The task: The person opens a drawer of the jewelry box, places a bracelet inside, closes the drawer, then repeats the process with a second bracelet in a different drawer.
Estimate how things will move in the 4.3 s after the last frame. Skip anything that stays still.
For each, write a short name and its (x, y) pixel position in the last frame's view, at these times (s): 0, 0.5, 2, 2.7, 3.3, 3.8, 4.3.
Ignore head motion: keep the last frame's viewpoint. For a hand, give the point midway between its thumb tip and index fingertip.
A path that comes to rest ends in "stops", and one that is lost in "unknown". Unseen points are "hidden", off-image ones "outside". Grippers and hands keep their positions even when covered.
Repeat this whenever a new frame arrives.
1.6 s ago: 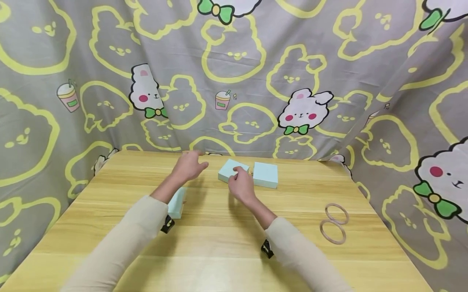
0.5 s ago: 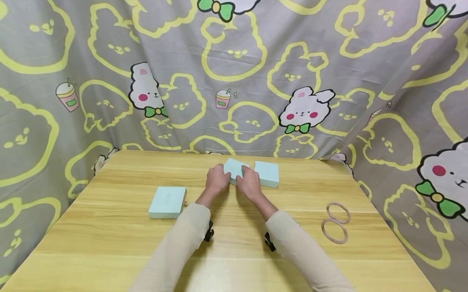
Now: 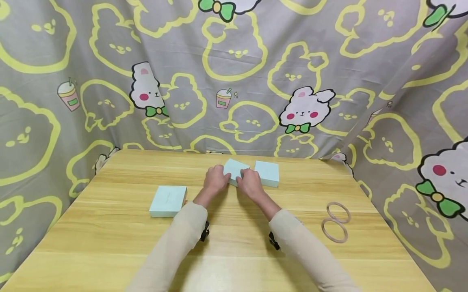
light blue jewelry box with sliding drawer: (235, 170) (233, 178) (232, 189) (235, 192) stops
left hand: (226, 176) (224, 183) (223, 193) (227, 183) (226, 183) (228, 185) (231, 188)
right hand: (239, 179) (239, 189) (242, 185) (241, 188) (239, 194) stops

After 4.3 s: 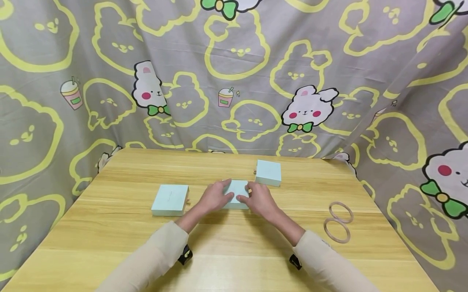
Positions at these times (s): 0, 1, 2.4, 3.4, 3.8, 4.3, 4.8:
right hand: (241, 195) (246, 188) (251, 197) (254, 198) stops

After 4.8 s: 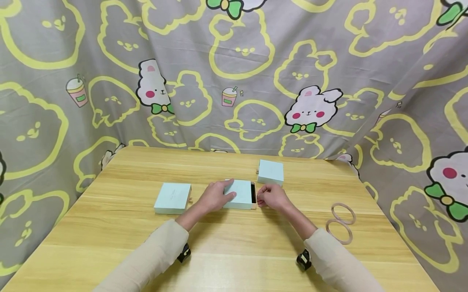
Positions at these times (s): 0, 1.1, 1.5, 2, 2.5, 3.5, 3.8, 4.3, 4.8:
right hand: (259, 197) (268, 198) (270, 198) (272, 199) (275, 199) stops

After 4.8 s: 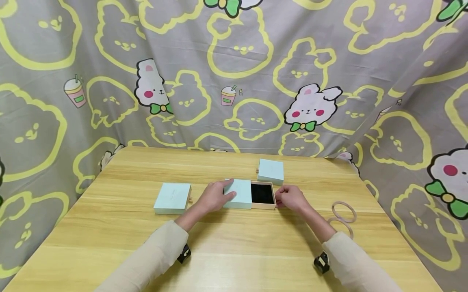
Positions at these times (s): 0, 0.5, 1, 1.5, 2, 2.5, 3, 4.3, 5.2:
pink bangle bracelet: (344, 212) (344, 212) (344, 212) (344, 212) (344, 212) (343, 211) (341, 210) (330, 199) (305, 190)
right hand: (277, 198) (292, 192) (318, 187) (340, 194) (349, 201) (350, 204) (351, 205) (344, 195) (316, 187)

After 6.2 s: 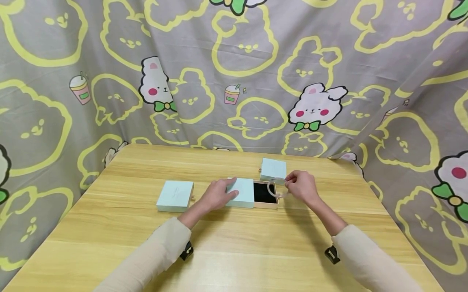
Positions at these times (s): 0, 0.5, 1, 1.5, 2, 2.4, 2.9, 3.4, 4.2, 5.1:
pink bangle bracelet: (278, 188) (267, 191) (264, 192) (264, 192) (264, 192) (264, 191) (264, 192) (263, 192) (259, 192) (259, 192)
right hand: (289, 183) (278, 186) (274, 187) (271, 187) (270, 188) (270, 188) (269, 187) (270, 185) (278, 189) (275, 190)

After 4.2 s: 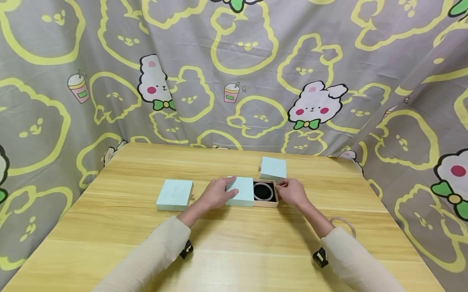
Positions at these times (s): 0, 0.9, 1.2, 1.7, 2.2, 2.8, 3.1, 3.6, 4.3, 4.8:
right hand: (277, 188) (275, 188) (275, 188) (273, 188) (271, 187) (261, 187) (258, 187) (255, 189) stops

